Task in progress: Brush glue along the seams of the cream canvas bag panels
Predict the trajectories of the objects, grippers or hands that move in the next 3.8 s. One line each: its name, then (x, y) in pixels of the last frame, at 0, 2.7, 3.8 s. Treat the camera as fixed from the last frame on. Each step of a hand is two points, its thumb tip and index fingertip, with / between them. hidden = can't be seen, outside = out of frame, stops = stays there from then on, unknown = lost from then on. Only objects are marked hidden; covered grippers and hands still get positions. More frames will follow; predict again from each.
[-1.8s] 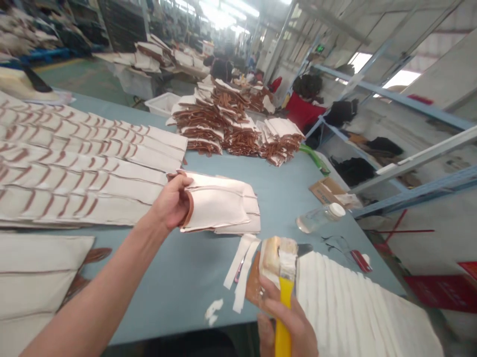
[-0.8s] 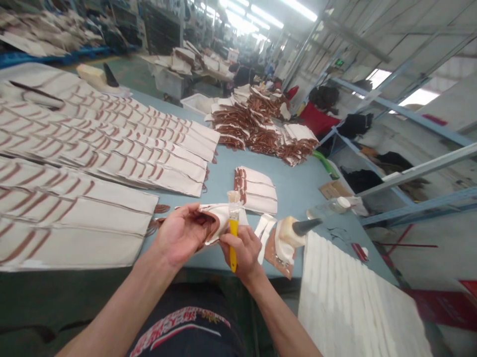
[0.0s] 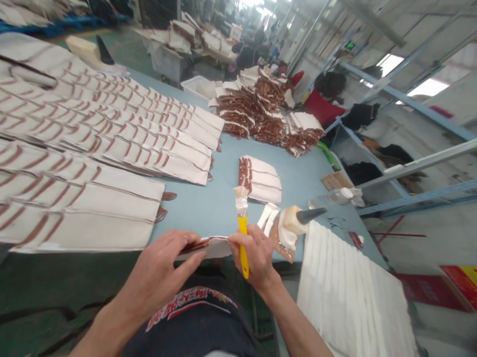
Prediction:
yellow-handled glue brush: (242, 225) (335, 241) (267, 221)
cream canvas bag panel with brown trim: (211, 248) (224, 249) (210, 224)
left hand: (203, 250)/(202, 248) (233, 219)/(229, 224) (271, 208)/(272, 219)
right hand: (234, 236)/(230, 242) (346, 234)/(337, 242) (287, 236)/(273, 230)

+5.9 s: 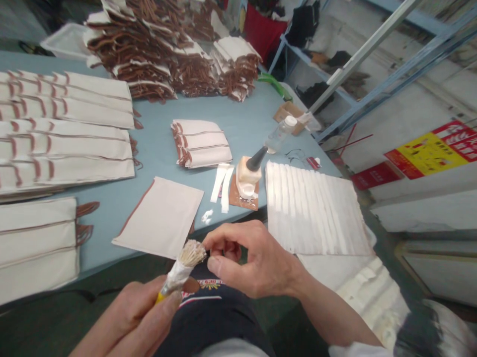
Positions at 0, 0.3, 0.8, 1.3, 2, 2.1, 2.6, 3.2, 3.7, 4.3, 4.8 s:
yellow-handled glue brush: hidden hidden hidden (164, 282) (167, 282) (166, 283) (170, 286) (164, 277) (167, 276) (170, 277) (155, 287)
right hand: (207, 263)/(200, 260) (204, 267)/(209, 272) (241, 213)/(241, 225) (219, 244)/(211, 248) (201, 263)/(195, 262) (200, 265)/(199, 263) (228, 224)/(222, 238) (234, 249)/(228, 245) (205, 260)/(202, 259) (217, 250)/(213, 266) (249, 235)/(252, 250)

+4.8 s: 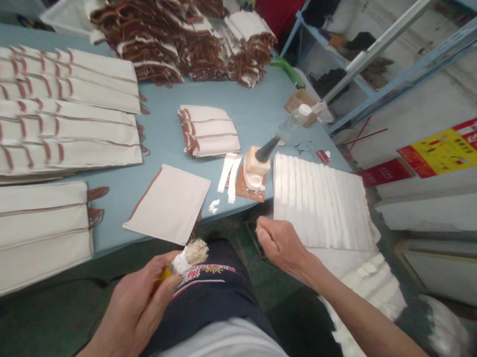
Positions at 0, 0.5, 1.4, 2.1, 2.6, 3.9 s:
yellow-handled glue brush: (170, 269) (176, 271) (164, 281) (177, 280) (181, 279) (177, 267)
left hand: (174, 280)/(184, 262) (185, 277)/(191, 257) (175, 287)/(180, 269) (180, 277)/(193, 263) (184, 278)/(196, 263) (187, 265)/(194, 258)
right hand: (260, 225)/(261, 239) (245, 251)/(241, 250) (263, 218)/(258, 227) (224, 268)/(220, 258) (230, 259)/(225, 273) (227, 250)/(226, 258)

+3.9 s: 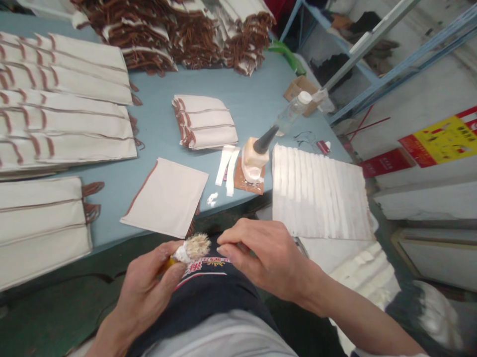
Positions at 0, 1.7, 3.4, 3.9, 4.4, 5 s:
yellow-handled glue brush: (173, 261) hidden (168, 276) (152, 276) (165, 274) (170, 266)
right hand: (221, 243)/(221, 250) (209, 241)/(207, 245) (202, 260)/(219, 263) (247, 218)/(252, 225) (203, 266)/(216, 278) (203, 259)/(217, 263)

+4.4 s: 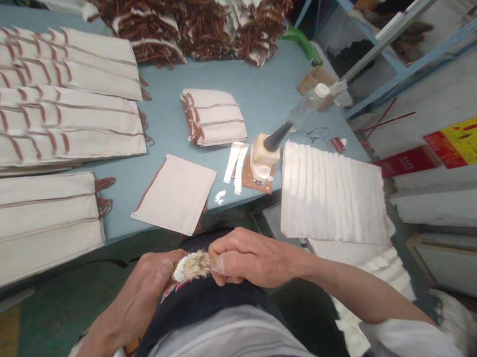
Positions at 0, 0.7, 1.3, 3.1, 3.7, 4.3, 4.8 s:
yellow-handled glue brush: (174, 275) (178, 267) (165, 254) (167, 226) (151, 245) (157, 240) (151, 248)
left hand: (179, 260)/(183, 288) (179, 253)/(186, 279) (160, 246)/(175, 264) (185, 218)/(191, 232) (191, 244)/(193, 236) (191, 235)/(191, 250) (179, 228)/(167, 259)
right hand: (213, 273)/(227, 287) (213, 265)/(228, 271) (247, 223)/(261, 232) (215, 219)/(212, 227) (194, 230)/(173, 205) (163, 242)/(166, 204) (224, 200)/(225, 230)

